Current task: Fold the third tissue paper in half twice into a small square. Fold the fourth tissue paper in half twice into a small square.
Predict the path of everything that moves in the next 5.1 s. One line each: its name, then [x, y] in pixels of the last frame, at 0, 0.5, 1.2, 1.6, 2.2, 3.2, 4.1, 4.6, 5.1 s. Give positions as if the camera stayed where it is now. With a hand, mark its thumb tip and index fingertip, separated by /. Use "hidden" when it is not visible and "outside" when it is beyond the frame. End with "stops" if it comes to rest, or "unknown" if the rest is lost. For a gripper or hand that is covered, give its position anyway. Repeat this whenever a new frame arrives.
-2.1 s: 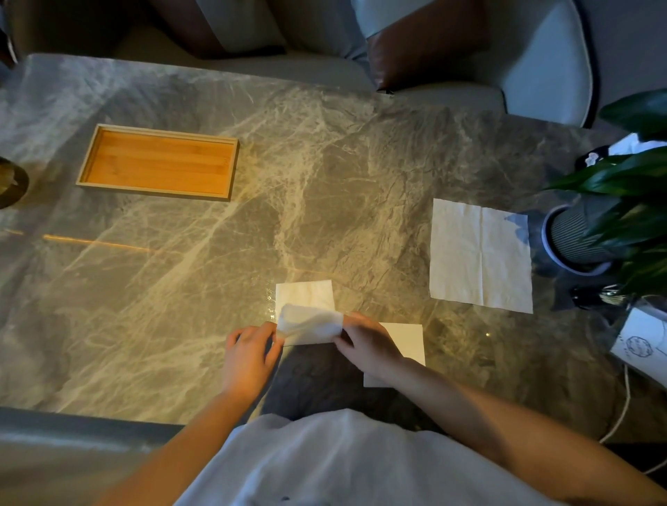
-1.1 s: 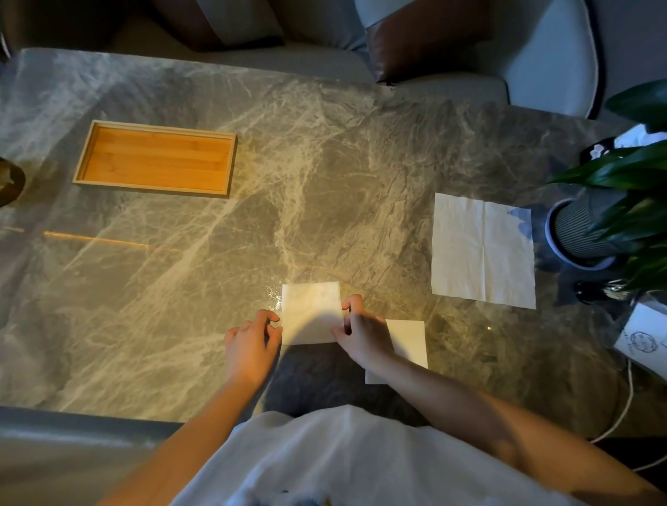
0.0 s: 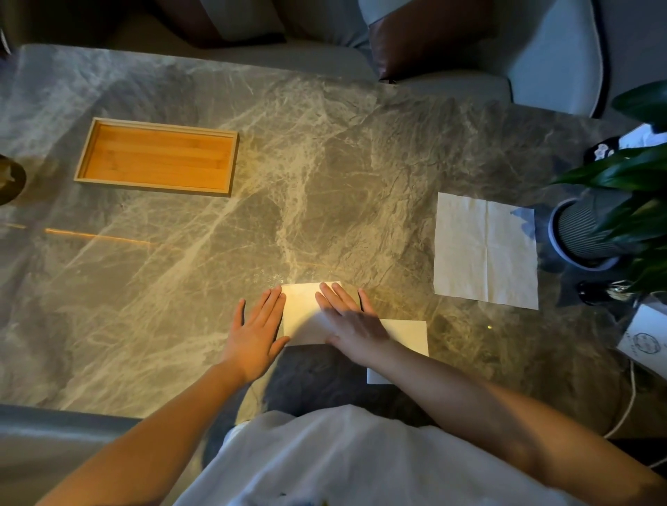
white tissue paper: [311, 313] [311, 313] [313, 313] [335, 316] [392, 349] [397, 354] stops
left hand: [288, 333]/[281, 292] [292, 325]/[279, 304] [291, 313]/[294, 316] [318, 316]/[326, 320] [357, 357]/[364, 347] [362, 365]/[364, 354] [364, 352]/[366, 354] [423, 301]/[424, 285] [438, 301]/[444, 272]
right hand: [329, 331]/[318, 290] [334, 335]/[321, 298] [334, 336]/[322, 296] [362, 324]/[369, 301] [418, 350]/[411, 345] [422, 353]/[421, 337] [426, 344]/[427, 333] [490, 302]/[491, 288] [510, 325]/[515, 299]

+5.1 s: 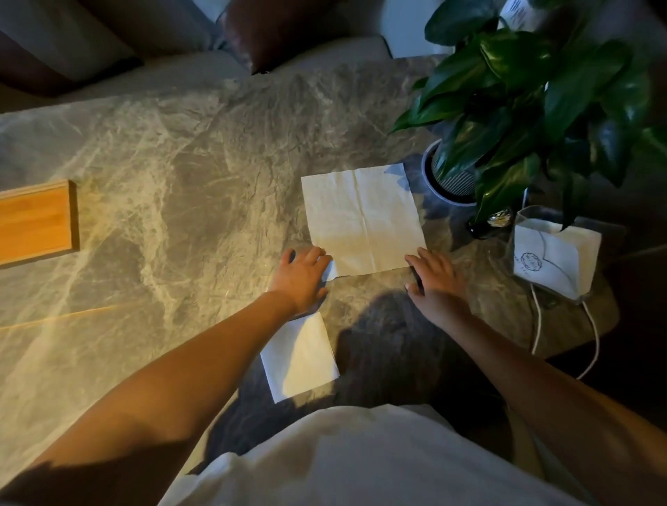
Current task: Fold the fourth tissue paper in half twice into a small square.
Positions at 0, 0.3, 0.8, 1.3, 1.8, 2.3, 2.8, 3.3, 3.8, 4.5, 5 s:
white tissue paper: [363, 221] [325, 239] [295, 257] [291, 258] [294, 269] [299, 271] [297, 275] [294, 274] [295, 272] [307, 236] [306, 243]
left hand: [327, 287]/[328, 255] [283, 284]/[286, 273] [247, 290]/[250, 283] [243, 302]/[242, 294] [244, 299]/[243, 294] [253, 301]/[244, 289] [249, 303]/[237, 293] [280, 299]/[281, 301] [253, 300]/[253, 300] [300, 277]/[300, 246] [276, 279]/[284, 251]
right hand: [409, 285]/[409, 258] [384, 285]/[372, 266] [340, 281]/[337, 273] [340, 272]/[338, 268] [344, 267]/[347, 265] [349, 268]/[351, 262] [349, 274]/[355, 254] [306, 277]/[319, 288] [324, 263]/[339, 290] [329, 272]/[324, 259] [329, 283]/[322, 270]

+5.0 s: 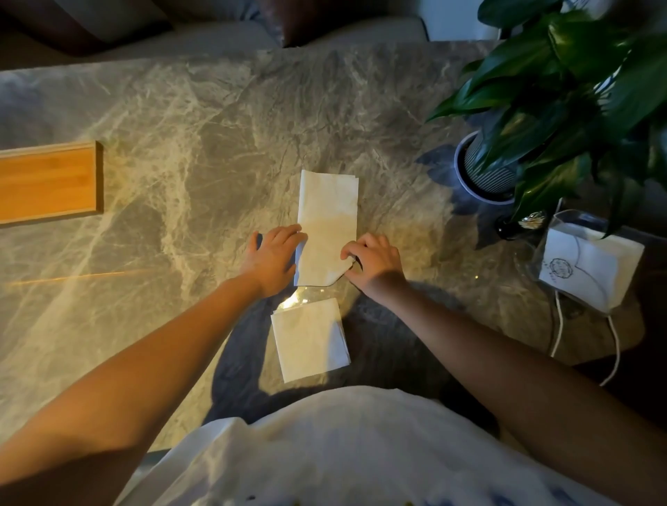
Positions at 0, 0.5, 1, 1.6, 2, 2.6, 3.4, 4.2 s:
white tissue paper: [327, 227] [334, 229] [332, 240] [329, 251] stops
left hand: [295, 260]/[305, 233] [297, 277]/[301, 242] [298, 268]/[309, 258] [300, 264]/[297, 265] [297, 267]/[296, 265] [299, 267]/[293, 239] [301, 268]/[287, 237] [309, 253]/[305, 256]
right hand: [348, 269]/[342, 256] [357, 257]/[354, 255] [353, 260]/[351, 258] [356, 273]/[358, 269] [352, 268]/[356, 267] [351, 262]/[358, 246] [335, 275]/[337, 235] [334, 276]/[338, 235]

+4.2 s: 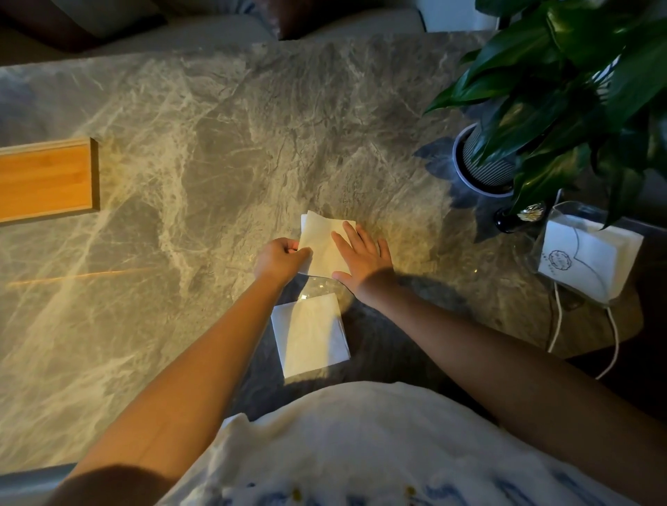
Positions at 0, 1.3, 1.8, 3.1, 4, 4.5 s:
white tissue paper: [326, 246] [320, 261] [319, 312] [307, 333] [311, 333] [314, 333]
left hand: [307, 249]/[303, 252] [288, 253]/[302, 258] [284, 311]/[294, 316] [291, 341]/[278, 329] [307, 342]/[297, 337] [302, 340]/[303, 332]
right hand: [333, 271]/[337, 230] [351, 260]/[342, 259] [344, 297]/[342, 300] [327, 344]/[316, 303] stops

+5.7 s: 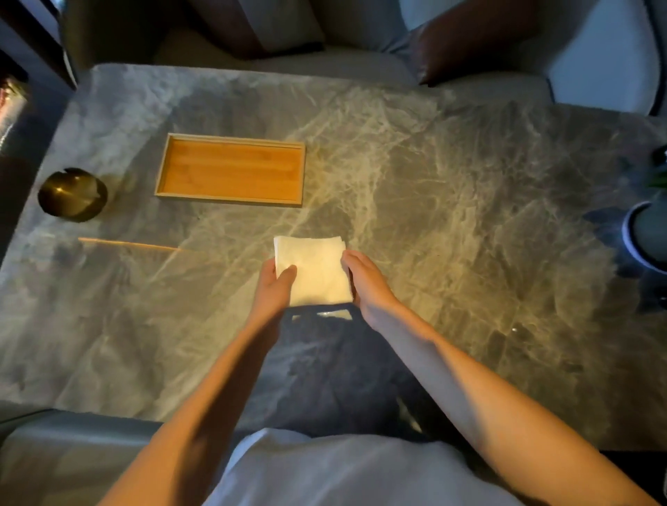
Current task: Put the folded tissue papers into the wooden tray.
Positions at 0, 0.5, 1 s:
white tissue paper: [313, 270] [272, 178] [270, 168]
stack of folded white tissues: [313, 272] [272, 180] [271, 169]
left hand: [292, 269]/[291, 258] [251, 185]/[248, 170] [259, 170]/[248, 159]
right hand: [342, 257]/[334, 257] [310, 162]/[293, 173] [303, 153]/[297, 160]

